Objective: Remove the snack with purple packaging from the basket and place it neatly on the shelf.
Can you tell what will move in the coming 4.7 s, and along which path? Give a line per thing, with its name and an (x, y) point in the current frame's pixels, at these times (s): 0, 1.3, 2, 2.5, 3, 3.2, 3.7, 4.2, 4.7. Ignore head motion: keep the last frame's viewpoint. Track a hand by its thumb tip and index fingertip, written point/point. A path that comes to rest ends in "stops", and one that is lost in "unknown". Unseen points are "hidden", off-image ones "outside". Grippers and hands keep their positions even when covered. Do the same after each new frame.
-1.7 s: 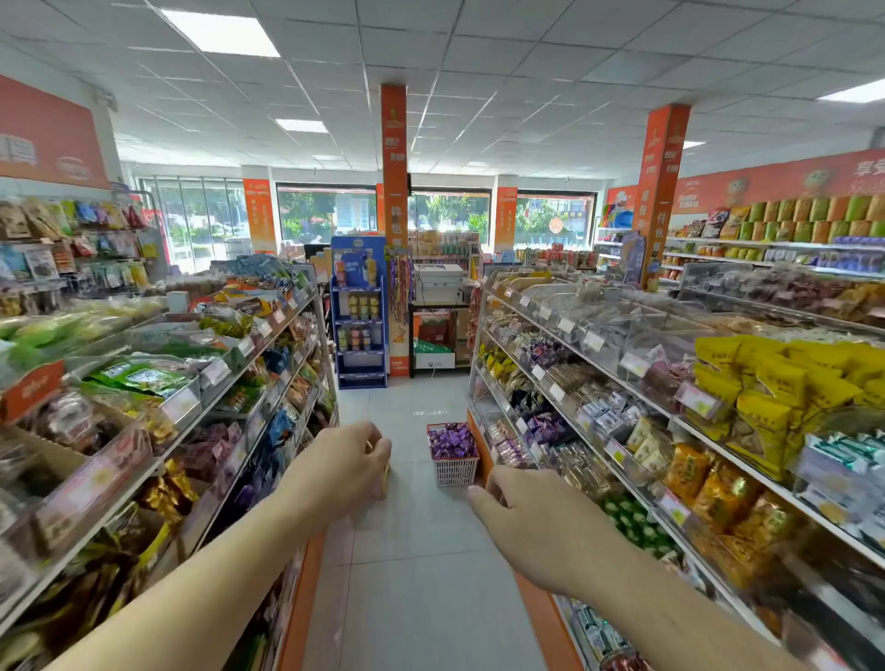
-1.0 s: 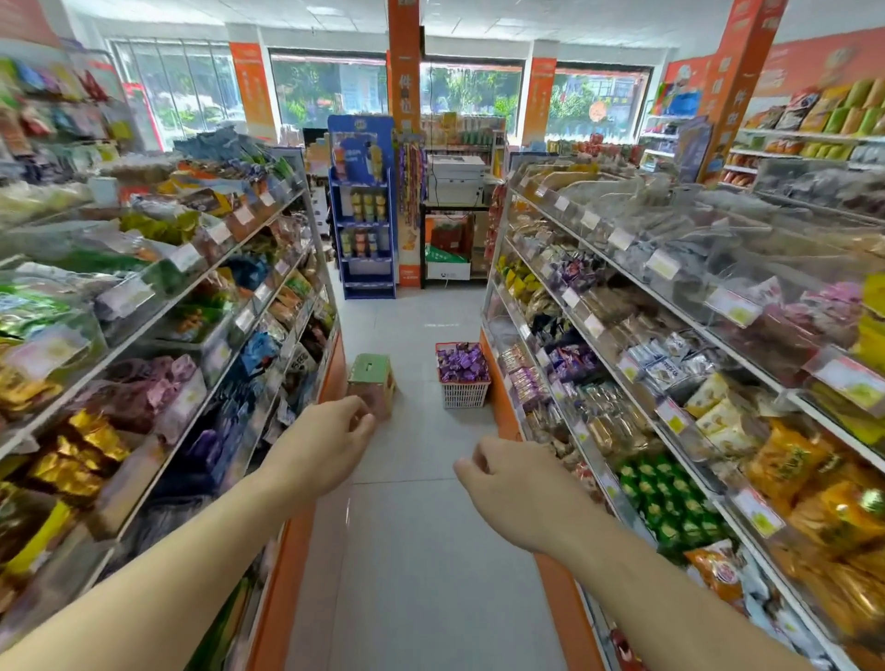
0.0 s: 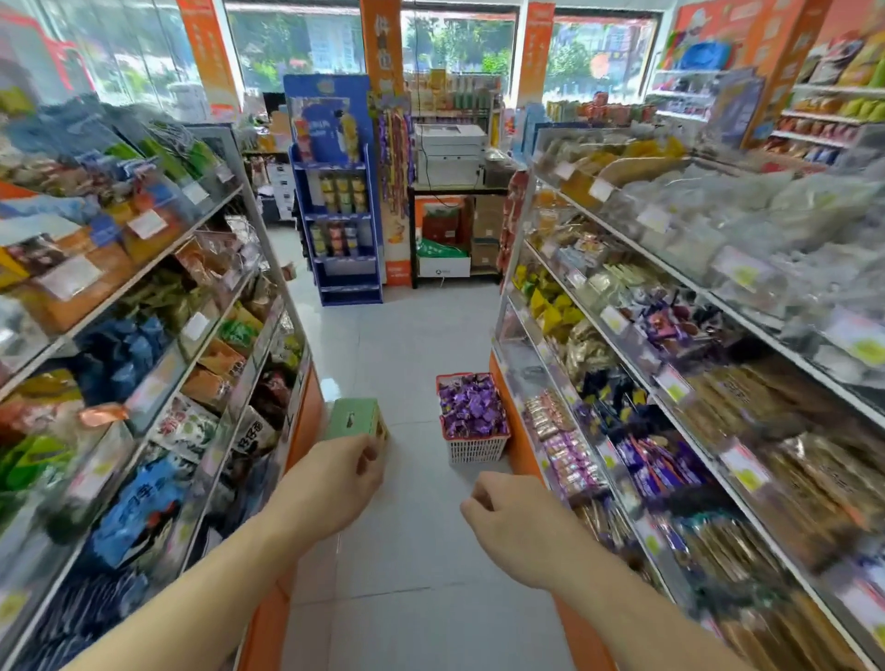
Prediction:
left hand: (380, 458)/(379, 466) (447, 265)/(449, 268) (469, 304)/(469, 306) (468, 370)/(476, 374) (453, 379)/(461, 380) (437, 366)/(442, 367) (456, 383)/(472, 383) (472, 402)/(482, 399) (476, 353)/(477, 354)
right hand: (463, 496)/(485, 520) (475, 271)/(476, 276) (486, 321)/(482, 323) (476, 385)/(484, 387) (471, 390)/(476, 389) (460, 382)/(465, 381) (460, 398)/(481, 398) (470, 404)/(488, 407) (475, 363)/(482, 359)

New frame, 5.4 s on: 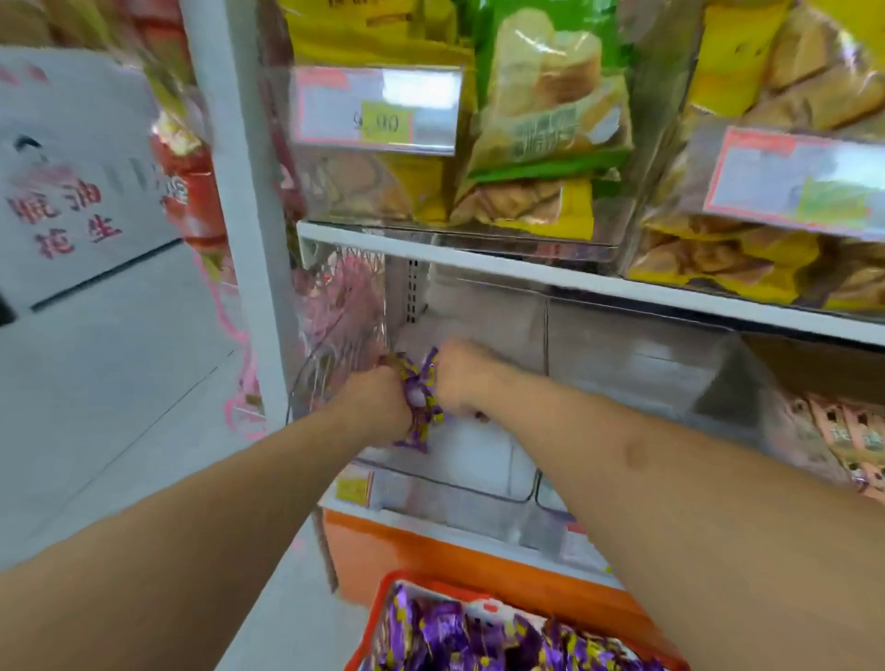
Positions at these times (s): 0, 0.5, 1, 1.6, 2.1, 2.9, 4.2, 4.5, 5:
purple snack packet: (430, 387) (448, 400) (448, 398) (448, 398) (473, 420) (476, 403) (484, 377) (487, 376) (493, 375)
purple snack packet: (413, 422) (398, 437) (397, 434) (400, 434) (408, 425) (419, 418) (418, 432) (415, 418) (407, 409)
left hand: (412, 407)/(402, 407) (414, 391)/(406, 388) (408, 390)/(402, 396) (404, 395)/(400, 377) (421, 405)/(396, 397) (404, 423)/(397, 393) (425, 401)/(447, 364) (392, 419)/(397, 405) (391, 397)/(400, 387)
right hand: (435, 388)/(440, 386) (465, 379)/(458, 373) (477, 359)/(476, 366) (474, 360)/(463, 350) (458, 389)/(482, 392) (483, 401)/(493, 394) (483, 368)/(481, 365) (441, 414)/(440, 403) (419, 378)/(420, 376)

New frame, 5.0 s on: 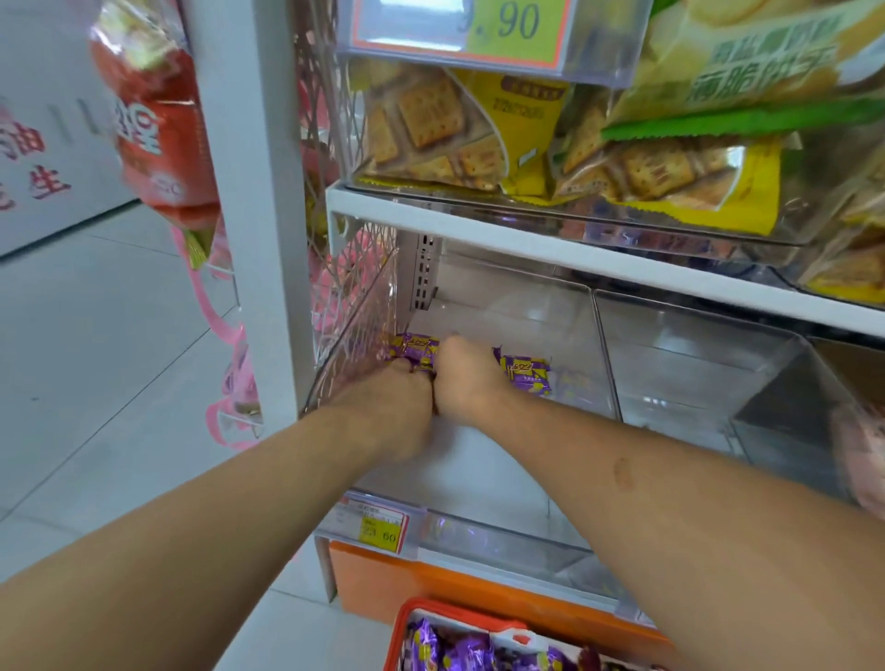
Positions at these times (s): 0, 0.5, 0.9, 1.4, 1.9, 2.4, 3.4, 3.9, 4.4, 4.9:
purple snack packet: (421, 404) (405, 384) (395, 371) stops
purple snack packet: hidden hidden hidden hidden outside outside (459, 432) (459, 369) (466, 359) (457, 389)
left hand: (413, 404)/(421, 390) (486, 454)/(471, 449) outside/(545, 663) outside outside outside (437, 445)/(412, 433) (446, 417)/(432, 423) (447, 362)/(435, 354) (424, 407)/(437, 389)
right hand: (444, 380)/(446, 379) (548, 452)/(521, 430) outside outside outside outside (452, 430)/(471, 408) (465, 384)/(454, 361) (477, 384)/(455, 336) (480, 388)/(488, 380)

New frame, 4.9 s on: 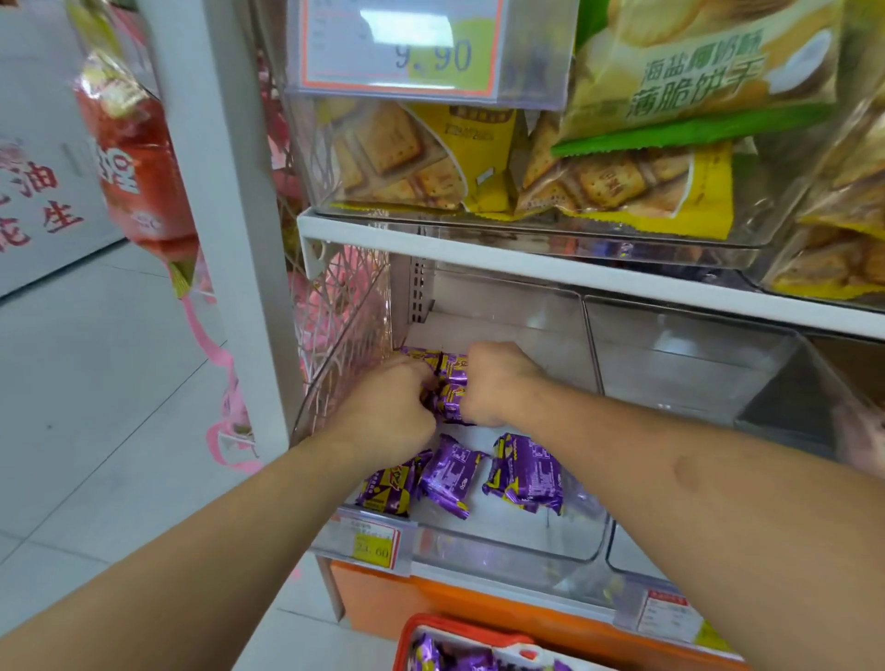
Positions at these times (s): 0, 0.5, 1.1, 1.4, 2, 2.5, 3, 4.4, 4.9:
purple snack packet: (449, 401) (463, 414) (468, 422) stops
purple snack packet: (532, 470) (532, 470) (464, 375) (452, 387) (495, 394) (524, 426) hidden (522, 423) (522, 423)
purple snack packet: (505, 476) (505, 476) (505, 476) (505, 476) (505, 476) (505, 476) (505, 476) (467, 404) (500, 430)
left hand: (418, 420)/(432, 401) (441, 426)/(452, 395) (459, 392)/(467, 396) (451, 406)/(448, 400) (463, 424)/(476, 397) (467, 438)/(471, 396) (440, 436)/(469, 400) (470, 397)/(463, 389) (465, 400)/(461, 395)
right hand: (474, 398)/(481, 390) (485, 406)/(507, 401) (486, 408)/(445, 349) (479, 387)/(433, 326) (512, 394)/(510, 382) (513, 405)/(505, 402) (511, 419)/(514, 421) (475, 420)/(467, 367) (500, 452)/(512, 409)

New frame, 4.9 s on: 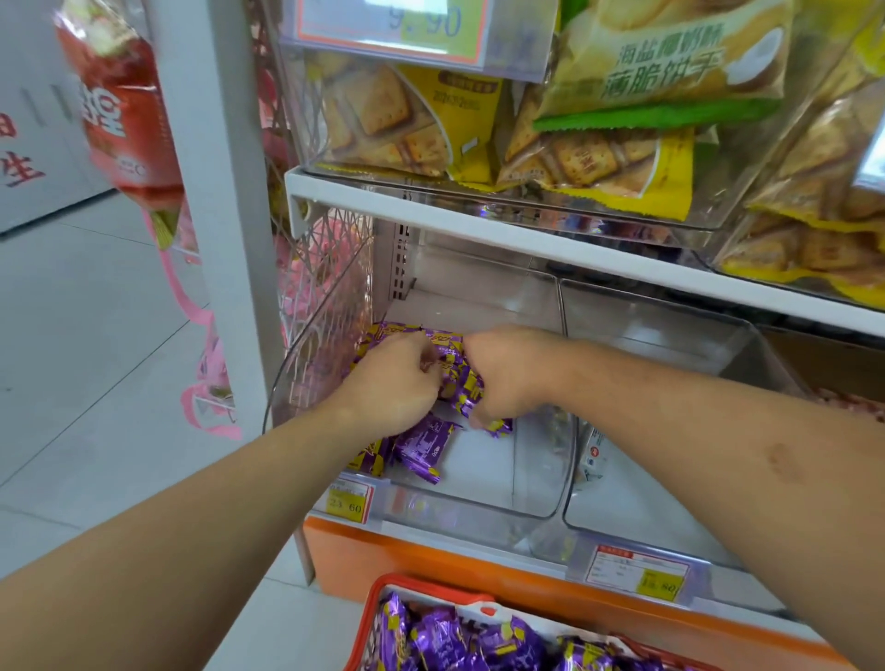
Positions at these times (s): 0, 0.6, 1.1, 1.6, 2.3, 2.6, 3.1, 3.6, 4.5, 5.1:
purple snack packet: (473, 397) (487, 427) (490, 427) stops
purple snack packet: (425, 445) (425, 445) (427, 442) (436, 355) (428, 355) (429, 341) (438, 403) (442, 413) stops
purple snack packet: (371, 455) (371, 455) (371, 455) (371, 455) (371, 455) (371, 455) (371, 455) (371, 455) (415, 379) (402, 346)
left hand: (442, 372)/(438, 368) (449, 421)/(451, 362) (395, 407)/(391, 412) (444, 400)/(425, 367) (422, 373)/(386, 308) (439, 358)/(430, 354) (407, 413)/(440, 372) (421, 421)/(413, 389) (373, 393)/(388, 347) (423, 353)/(386, 322)
right hand: (472, 422)/(486, 382) (486, 414)/(473, 394) (460, 449)/(421, 411) (445, 396)/(432, 347) (430, 358)/(455, 358) (436, 365)/(440, 365) (472, 383)/(476, 384) (467, 408)/(459, 395) (435, 402)/(420, 356) (429, 386)/(417, 356)

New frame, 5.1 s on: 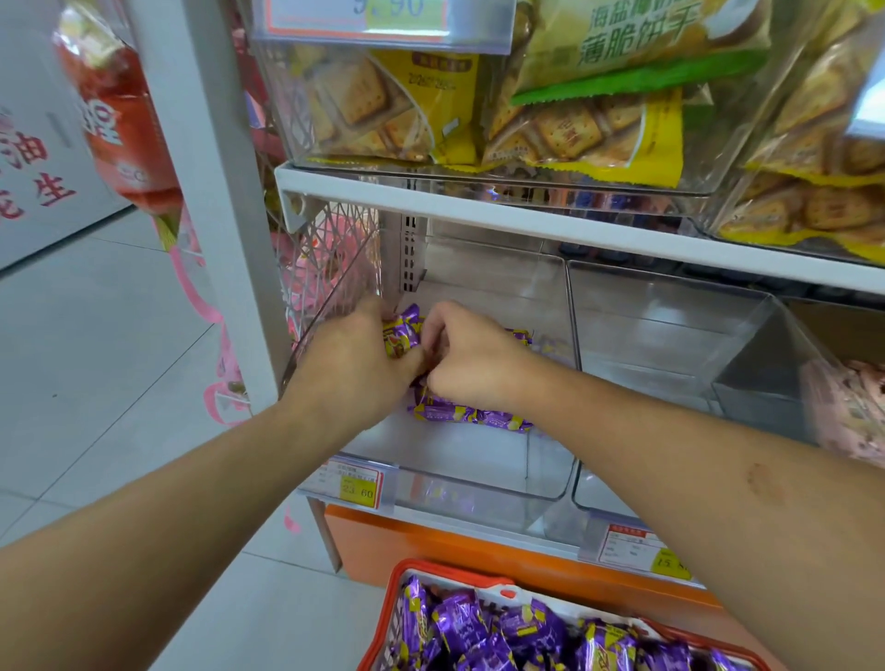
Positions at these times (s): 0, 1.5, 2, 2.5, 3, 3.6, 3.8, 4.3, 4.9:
left hand: (430, 341)/(392, 313) (405, 427)/(404, 406) (410, 431)/(412, 380) (420, 434)/(421, 359) (428, 435)/(435, 362) (418, 429)/(430, 377) (420, 431)/(431, 380) (422, 424)/(436, 373) (433, 409)/(439, 387)
right hand: (437, 374)/(425, 345) (465, 399)/(447, 384) (462, 410)/(455, 354) (447, 433)/(454, 357) (462, 430)/(477, 386) (441, 379)/(459, 348) (473, 385)/(477, 348) (445, 367)/(422, 314) (465, 358)/(447, 345)

